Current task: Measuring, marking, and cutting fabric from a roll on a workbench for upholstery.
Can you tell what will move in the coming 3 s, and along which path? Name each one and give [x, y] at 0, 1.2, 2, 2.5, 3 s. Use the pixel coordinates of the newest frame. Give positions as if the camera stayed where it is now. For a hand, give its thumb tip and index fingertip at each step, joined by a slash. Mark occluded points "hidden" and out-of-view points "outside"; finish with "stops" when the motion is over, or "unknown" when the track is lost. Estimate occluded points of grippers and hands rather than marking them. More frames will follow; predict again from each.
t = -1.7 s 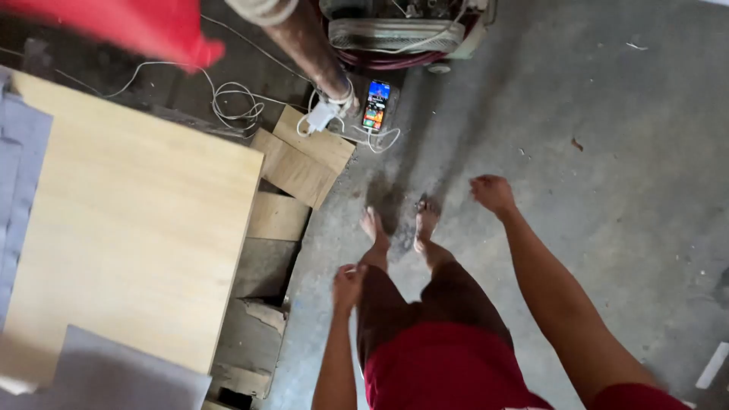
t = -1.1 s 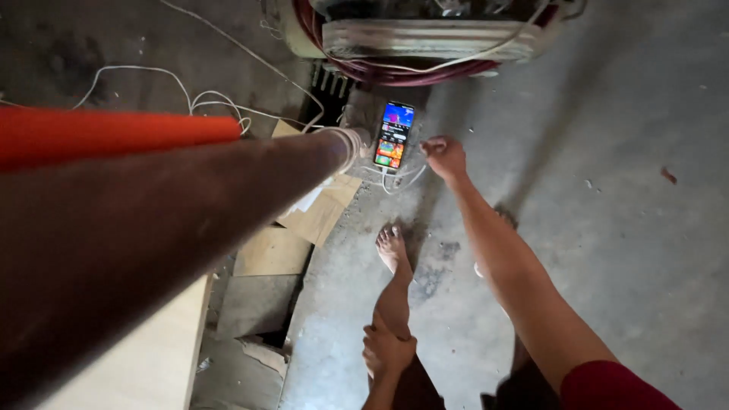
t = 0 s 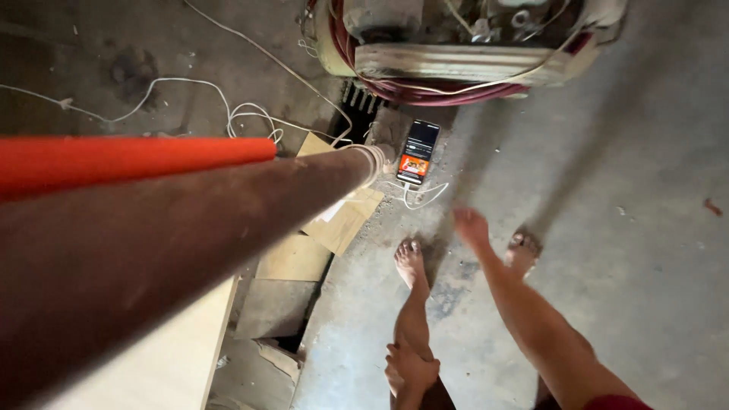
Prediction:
left hand: [435, 363]/[396, 334] outside outside outside outside
right hand: [456, 211]/[456, 222] outside outside outside outside

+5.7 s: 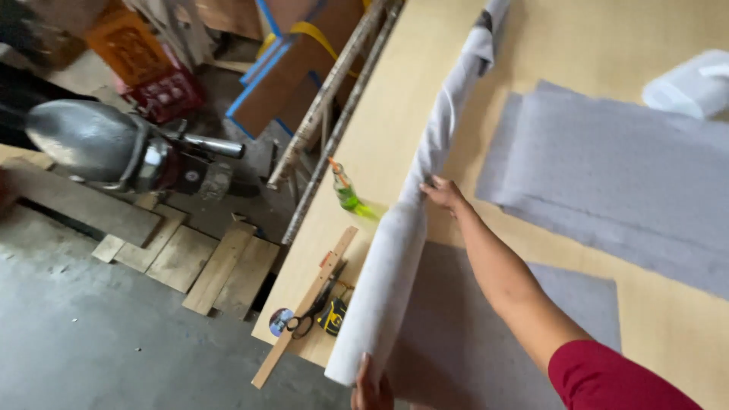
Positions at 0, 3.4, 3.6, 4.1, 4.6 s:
grey patterned fabric roll: [390, 256] [388, 270] [403, 259] [418, 254] [415, 264]
left hand: [379, 371]/[367, 359] [385, 378]/[374, 384] [494, 364]/[478, 333] [515, 365]/[497, 324] [514, 371]/[494, 328]
right hand: [420, 185]/[430, 175] outside outside outside outside

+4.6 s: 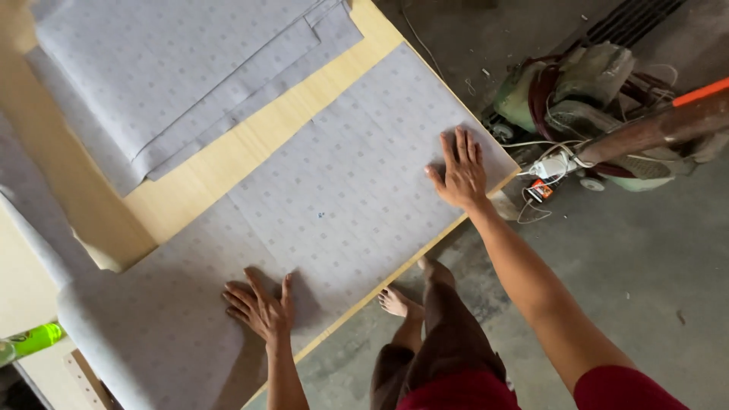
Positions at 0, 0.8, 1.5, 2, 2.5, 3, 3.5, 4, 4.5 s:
grey patterned fabric roll: [114, 330] [117, 322] [119, 319] [119, 319] [115, 320] [116, 317] [118, 316] [110, 335] [116, 342]
right hand: [428, 168]/[443, 133] [429, 168]/[445, 133] [430, 167]/[446, 133] [431, 167]/[446, 133] [430, 167]/[446, 133] [431, 167]/[447, 134] [431, 167]/[448, 133] [433, 171]/[450, 136] [475, 198]/[485, 182]

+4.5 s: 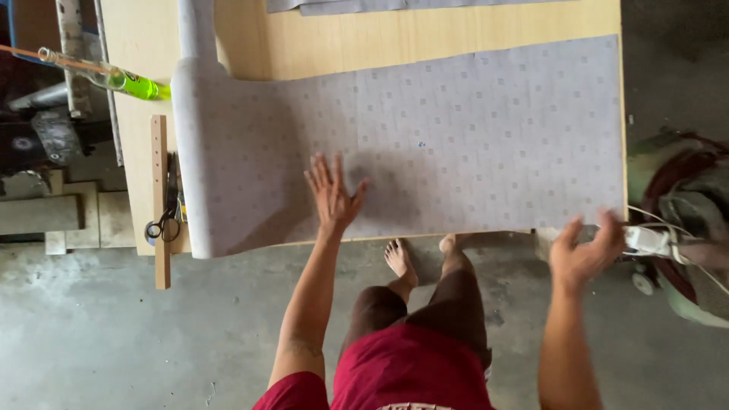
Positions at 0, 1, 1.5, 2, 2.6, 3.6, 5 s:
grey patterned fabric roll: [199, 131] [199, 131] [192, 140] [221, 140] [188, 133] [213, 104] [202, 112]
left hand: [366, 181]/[337, 153] [179, 264]/[216, 260] [179, 231]/[204, 227] [210, 232]/[225, 230] [197, 235]/[196, 244] [324, 167]/[285, 147] [230, 136]/[176, 132]
right hand: [581, 218]/[605, 211] [407, 96]/[411, 95] [177, 65]/[190, 57] [196, 65]/[206, 58] [211, 52]/[219, 55] [593, 177]/[616, 177] [601, 135]/[604, 134]

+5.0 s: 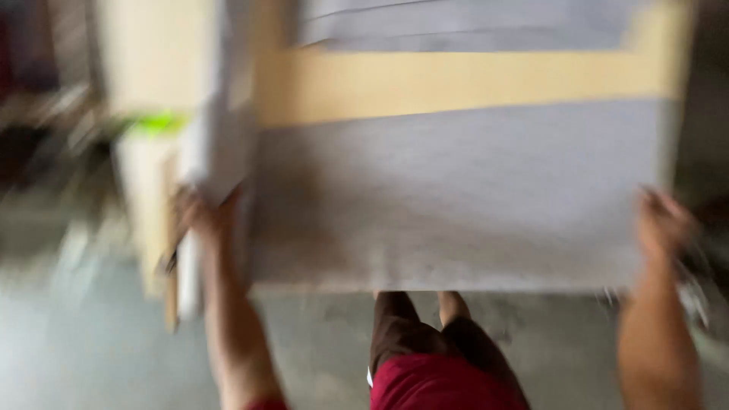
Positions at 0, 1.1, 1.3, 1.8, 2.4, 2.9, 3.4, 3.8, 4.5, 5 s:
grey patterned fabric roll: [216, 171] [243, 138] [247, 127] [244, 125] [230, 155] [231, 155] [234, 153] [239, 187] [228, 186] [231, 182]
left hand: [245, 187]/[191, 185] [340, 218]/[305, 191] [383, 223]/[345, 192] [392, 222]/[355, 193] [392, 220]/[355, 192] [395, 220]/[358, 191] [398, 222]/[360, 190] [407, 231]/[371, 197] [408, 234]/[368, 203] [413, 236]/[373, 202]
right hand: [648, 197]/[652, 194] [663, 276]/[679, 277] [633, 294]/[638, 290] [638, 284]/[638, 282] [635, 280]/[629, 288] [641, 282]/[634, 287] [637, 281]/[630, 292] [631, 283]/[641, 281] [639, 285]/[643, 281] [636, 289]/[647, 287]

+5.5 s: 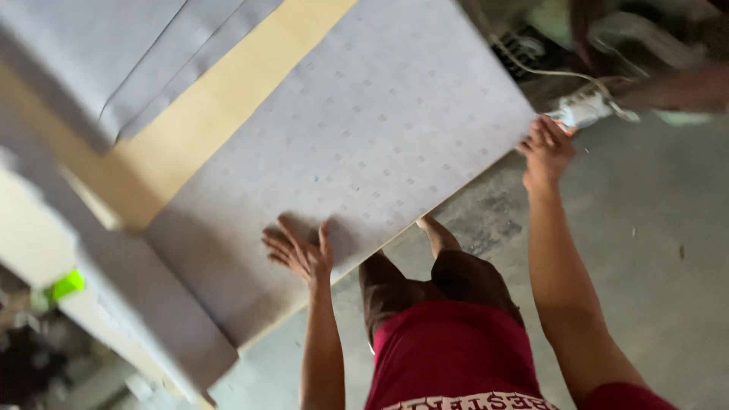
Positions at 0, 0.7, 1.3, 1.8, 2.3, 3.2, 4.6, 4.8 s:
yellow and black tape measure: hidden hidden [167, 366] [165, 361] [176, 316] [129, 382] outside outside
short orange pencil: hidden hidden hidden [141, 344] [139, 345] [135, 347] [198, 389] outside
left hand: [327, 224]/[275, 220] [254, 345]/[249, 365] outside [168, 375]/[147, 356] [177, 322]/[186, 320] [146, 386]/[121, 387] outside outside/[233, 390]

